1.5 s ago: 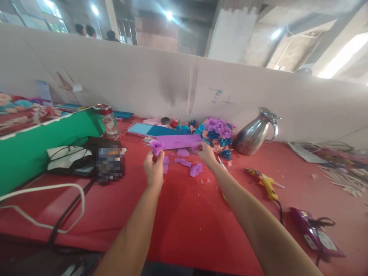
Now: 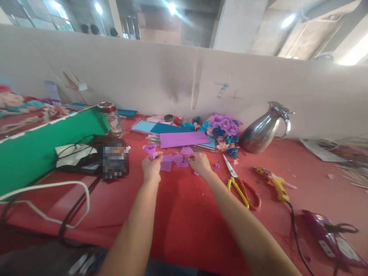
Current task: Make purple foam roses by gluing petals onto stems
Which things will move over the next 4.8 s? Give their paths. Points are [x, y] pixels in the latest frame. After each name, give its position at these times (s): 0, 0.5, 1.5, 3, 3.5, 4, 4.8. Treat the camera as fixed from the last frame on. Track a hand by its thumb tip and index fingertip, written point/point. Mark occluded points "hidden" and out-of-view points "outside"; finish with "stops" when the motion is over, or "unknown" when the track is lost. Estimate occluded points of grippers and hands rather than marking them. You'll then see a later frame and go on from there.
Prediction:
purple foam rose on a wire stem: [151, 151] [156, 153] [166, 157] [166, 158] [167, 158] [161, 151] [168, 151]
purple foam petal: [166, 163] [166, 163] [166, 163] [166, 163] [173, 165] [189, 178] [191, 179]
right hand: [190, 159]/[187, 161] [182, 156]/[180, 156] [192, 152]/[190, 152] [176, 168]/[173, 166] [174, 168]/[174, 167] [194, 180]/[193, 173] [221, 165]/[220, 167]

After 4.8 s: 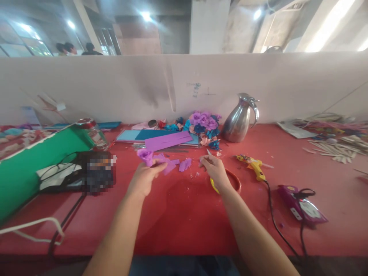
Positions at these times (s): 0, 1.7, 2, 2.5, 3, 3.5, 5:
purple foam rose on a wire stem: [146, 156] [156, 162] [166, 166] [170, 168] [171, 168] [173, 167] [170, 166]
yellow hot glue gun: [254, 165] [253, 163] [257, 155] [211, 177] [200, 181] [195, 182] [234, 158]
left hand: [167, 165]/[164, 164] [175, 167]/[174, 164] [177, 179]/[178, 177] [174, 177]/[170, 179] [174, 179]/[171, 179] [174, 179]/[172, 179] [174, 176]/[174, 176]
right hand: [200, 160]/[200, 162] [244, 164]/[246, 162] [245, 159]/[247, 158] [205, 186]/[210, 184] [196, 191]/[197, 189] [192, 192]/[192, 187] [226, 161]/[231, 166]

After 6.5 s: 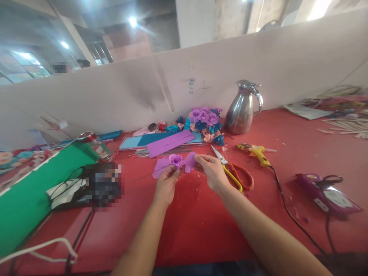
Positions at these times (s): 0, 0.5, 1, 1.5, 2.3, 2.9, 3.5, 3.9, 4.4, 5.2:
purple foam rose on a wire stem: [175, 160] [178, 163] [179, 164] [179, 164] [182, 163] [183, 163] [183, 163] [184, 163] [184, 162] [179, 160]
right hand: [194, 156]/[192, 158] [192, 157]/[188, 158] [192, 158]/[187, 159] [191, 158]/[187, 159] [191, 160]/[186, 162] [191, 161]/[186, 163] [192, 170]/[189, 162] [186, 168]/[188, 161] [184, 171]/[187, 160] [185, 168]/[184, 168]

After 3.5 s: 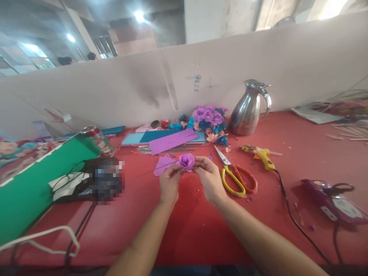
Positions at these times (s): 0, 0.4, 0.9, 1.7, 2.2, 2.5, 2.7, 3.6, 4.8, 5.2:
right hand: [195, 170]/[192, 162] [189, 167]/[192, 160] [187, 170]/[190, 159] [188, 167]/[187, 167] [188, 166]/[186, 163] [183, 171]/[182, 165] [182, 171]/[181, 166] [183, 172]/[182, 164] [185, 172]/[188, 168] [189, 170]/[189, 169]

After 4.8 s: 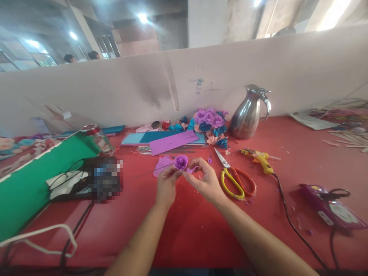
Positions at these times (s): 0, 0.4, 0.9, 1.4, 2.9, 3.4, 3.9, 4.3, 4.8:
purple foam rose on a wire stem: [181, 163] [184, 161] [187, 159] [187, 159] [187, 159] [183, 157] [177, 156] [181, 159] [184, 159]
yellow hot glue gun: [262, 159] [262, 159] [262, 159] [262, 159] [262, 159] [262, 159] [261, 150] [212, 161] [199, 169]
left hand: [184, 171]/[182, 168] [187, 171]/[184, 169] [185, 170]/[183, 169] [184, 170]/[182, 169] [188, 172]/[186, 164] [186, 169]/[183, 165] [176, 165]/[177, 165] [175, 169]/[180, 170] [178, 170]/[182, 167]
right hand: [186, 173]/[189, 169] [190, 172]/[190, 170] [189, 170]/[189, 170] [191, 170]/[188, 170] [187, 169]/[188, 171] [211, 160]/[210, 157] [251, 153]/[251, 155] [212, 163]/[214, 169] [201, 171]/[207, 181]

